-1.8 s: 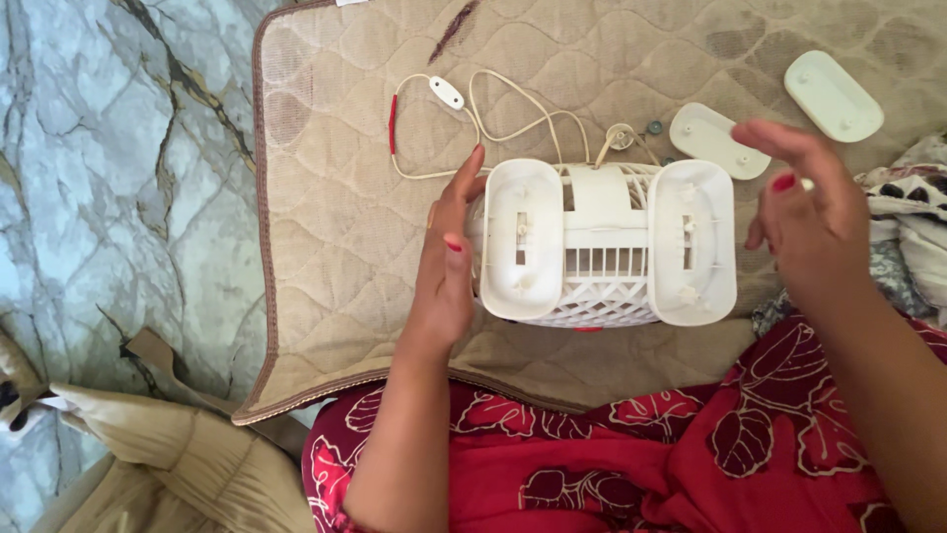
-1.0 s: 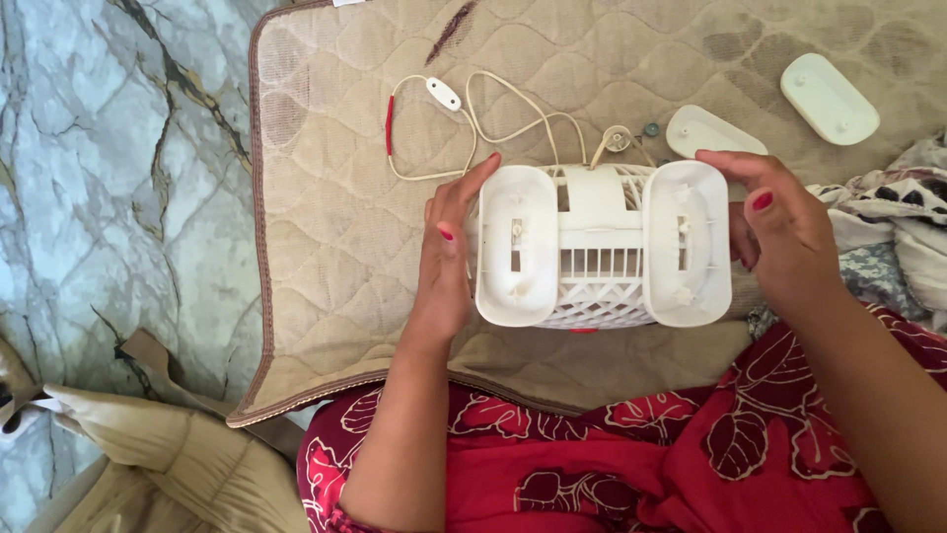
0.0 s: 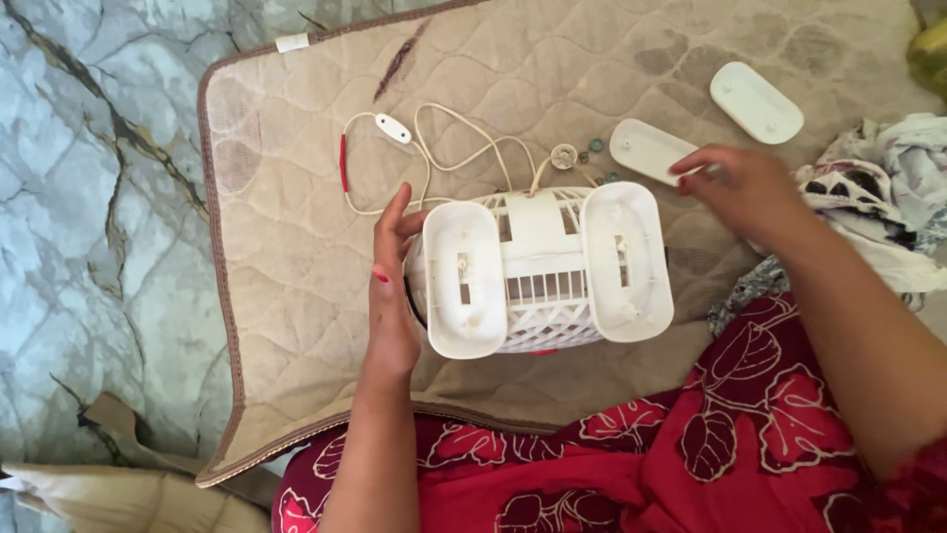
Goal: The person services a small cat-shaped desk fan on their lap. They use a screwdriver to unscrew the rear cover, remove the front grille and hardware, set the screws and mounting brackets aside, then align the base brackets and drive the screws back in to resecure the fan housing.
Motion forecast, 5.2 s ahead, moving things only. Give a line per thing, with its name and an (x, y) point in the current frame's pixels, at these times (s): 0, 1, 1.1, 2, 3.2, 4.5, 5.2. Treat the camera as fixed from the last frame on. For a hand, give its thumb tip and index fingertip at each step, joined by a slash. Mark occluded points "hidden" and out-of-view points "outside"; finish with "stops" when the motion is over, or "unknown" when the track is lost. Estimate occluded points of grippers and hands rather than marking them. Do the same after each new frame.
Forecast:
white plastic desk fan: (545, 271) (544, 270) (543, 270) (537, 291) (523, 301) (530, 293) (532, 293)
white oval base cover: (656, 152) (668, 125) stops
clear-handled screwdriver: hidden (634, 174) (642, 165) (671, 241) (665, 172) (706, 170) (728, 255)
teal cup washer: hidden hidden hidden (636, 169) (637, 170) (648, 165) (638, 259)
left hand: (377, 271)/(403, 187) (376, 269)/(411, 192) (376, 271)/(410, 194) (396, 247)/(430, 229) (405, 263)/(426, 241) stops
right hand: (679, 180)/(670, 165) (601, 181)/(606, 163) (604, 169)/(611, 148) (645, 244)/(634, 238) (636, 180)/(639, 152) (655, 180)/(642, 156) (658, 281)/(645, 243)

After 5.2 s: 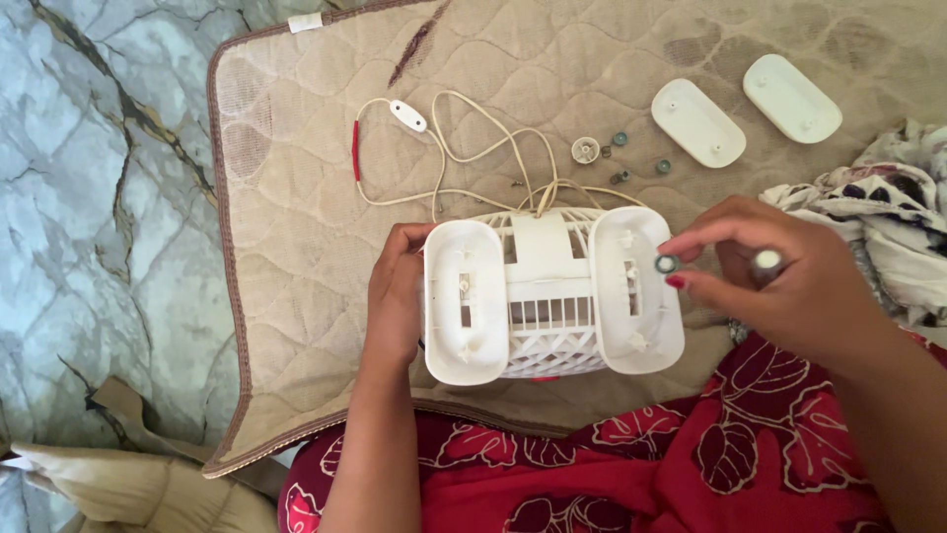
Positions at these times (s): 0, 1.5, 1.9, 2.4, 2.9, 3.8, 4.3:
clear-handled screwdriver: (765, 265) (713, 281) (725, 279) (717, 279) (721, 262) (719, 262) (713, 282)
teal cup washer: (666, 265) (633, 276) stops
right hand: (687, 289)/(675, 248) (643, 298)/(638, 264) (655, 298)/(642, 261) (651, 299)/(638, 260) (658, 286)/(641, 215) (661, 272)/(639, 214) (652, 295)/(649, 258)

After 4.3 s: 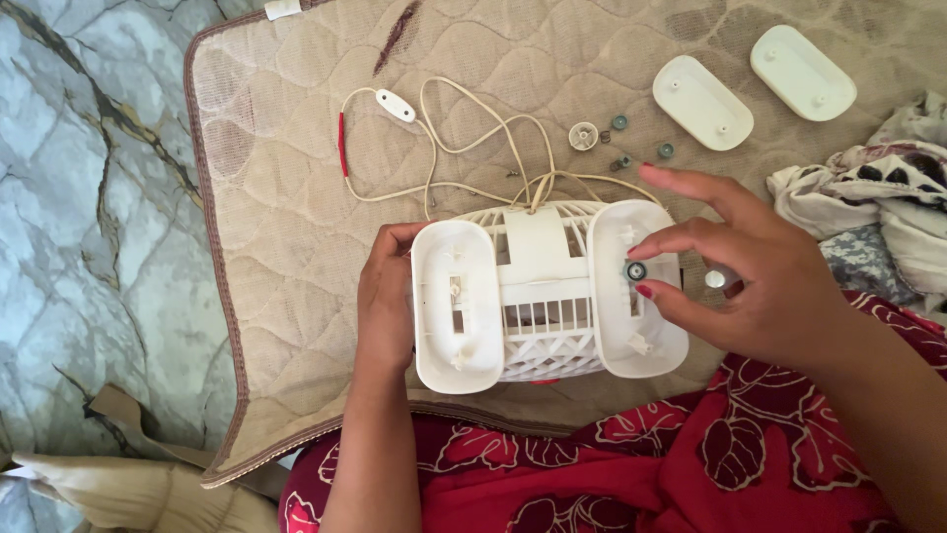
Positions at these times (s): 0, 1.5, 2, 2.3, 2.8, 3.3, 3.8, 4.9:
white plastic desk fan: (545, 296) (561, 288) (557, 283) (558, 282) (555, 283) (557, 282) (562, 285) (532, 293)
clear-handled screwdriver: (719, 278) (736, 79) (563, 279) (531, 273) (531, 275) (522, 286) (511, 298) (480, 312)
teal cup washer: (624, 160) (663, 93) (488, 279) (464, 281) (468, 278) (462, 280) (461, 284) (455, 290)
left hand: (406, 259)/(433, 232) (417, 253)/(437, 230) (425, 245)/(438, 225) (425, 244)/(440, 225) (424, 245)/(440, 225) (426, 244)/(438, 225) (421, 247)/(439, 225) (417, 246)/(431, 238)
right hand: (654, 292)/(651, 254) (656, 110)/(666, 81) (505, 300)/(483, 268) (479, 304)/(457, 275) (483, 298)/(471, 268) (475, 301)/(462, 266) (472, 308)/(462, 273) (460, 322)/(465, 291)

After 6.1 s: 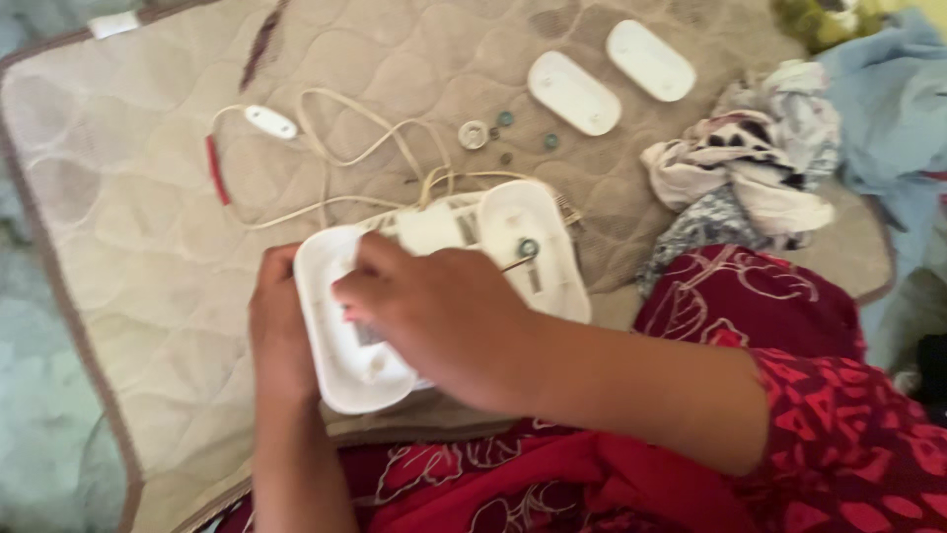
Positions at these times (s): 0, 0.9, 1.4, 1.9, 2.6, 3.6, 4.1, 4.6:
clear-handled screwdriver: (370, 329) (534, 179) (585, 133) (565, 143) hidden (593, 240) (585, 249) (579, 245)
small metal spring: (506, 157) (506, 157) (506, 157) (506, 157) (509, 157) (535, 249) stops
right hand: (366, 330)/(356, 305) (651, 74)/(657, 48) (562, 143)/(562, 128) (547, 152)/(546, 129) (507, 170)/(505, 159) (550, 269)/(530, 237) (546, 269)/(528, 239) (539, 272)/(525, 241)

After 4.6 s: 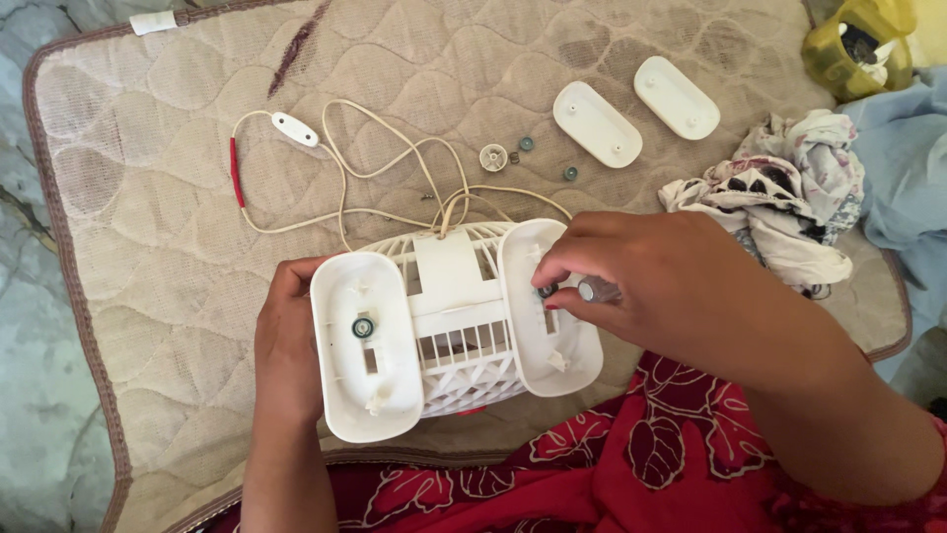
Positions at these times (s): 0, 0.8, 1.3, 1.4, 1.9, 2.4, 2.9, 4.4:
white plastic desk fan: (457, 323) (460, 320) (461, 322) (461, 322) (460, 321) (458, 323) (461, 321) (478, 310)
clear-handled screwdriver: (595, 290) (613, 278) (608, 281) (608, 281) (600, 282) (591, 144) (531, 166) (418, 328)
small metal spring: (515, 157) (515, 157) (515, 157) (515, 157) (515, 157) (515, 157) (515, 159) (365, 324)
right hand: (552, 313)/(539, 280) (569, 306)/(543, 267) (568, 301)/(545, 274) (567, 300)/(544, 273) (559, 302)/(536, 275) (549, 152)/(547, 132) (507, 160)/(504, 147) (384, 348)/(364, 324)

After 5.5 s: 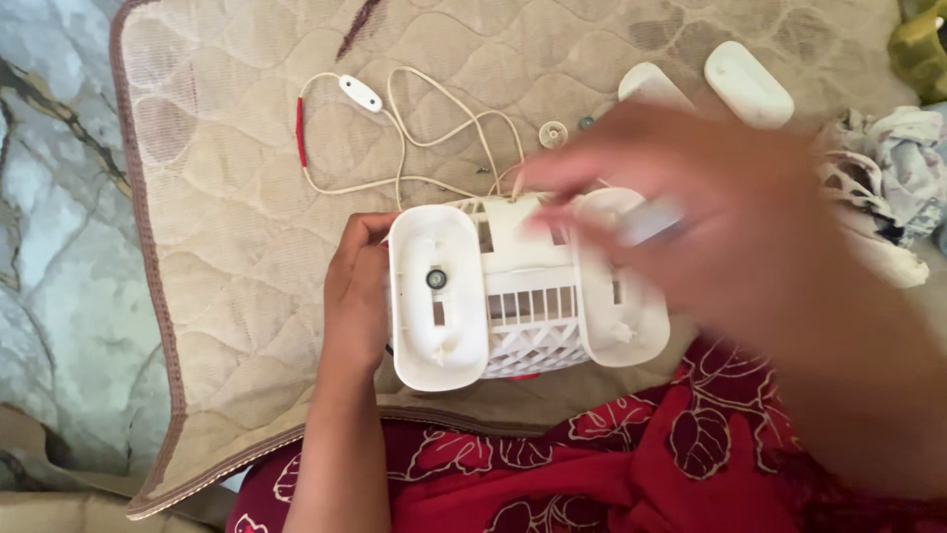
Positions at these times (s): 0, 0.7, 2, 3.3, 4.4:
clear-handled screwdriver: (645, 222) (641, 152) (744, 272) (722, 274) (720, 287)
teal cap nut: hidden (626, 160) (620, 255) (615, 259) hidden
left hand: (382, 250)/(404, 226) (376, 249)/(403, 228) (386, 246)/(408, 221) (388, 246)/(407, 224) (625, 278)/(633, 236)
right hand: (565, 233)/(559, 189) (617, 157)/(625, 147) (651, 273)/(645, 244) (639, 277)/(644, 251) (657, 279)/(637, 257)

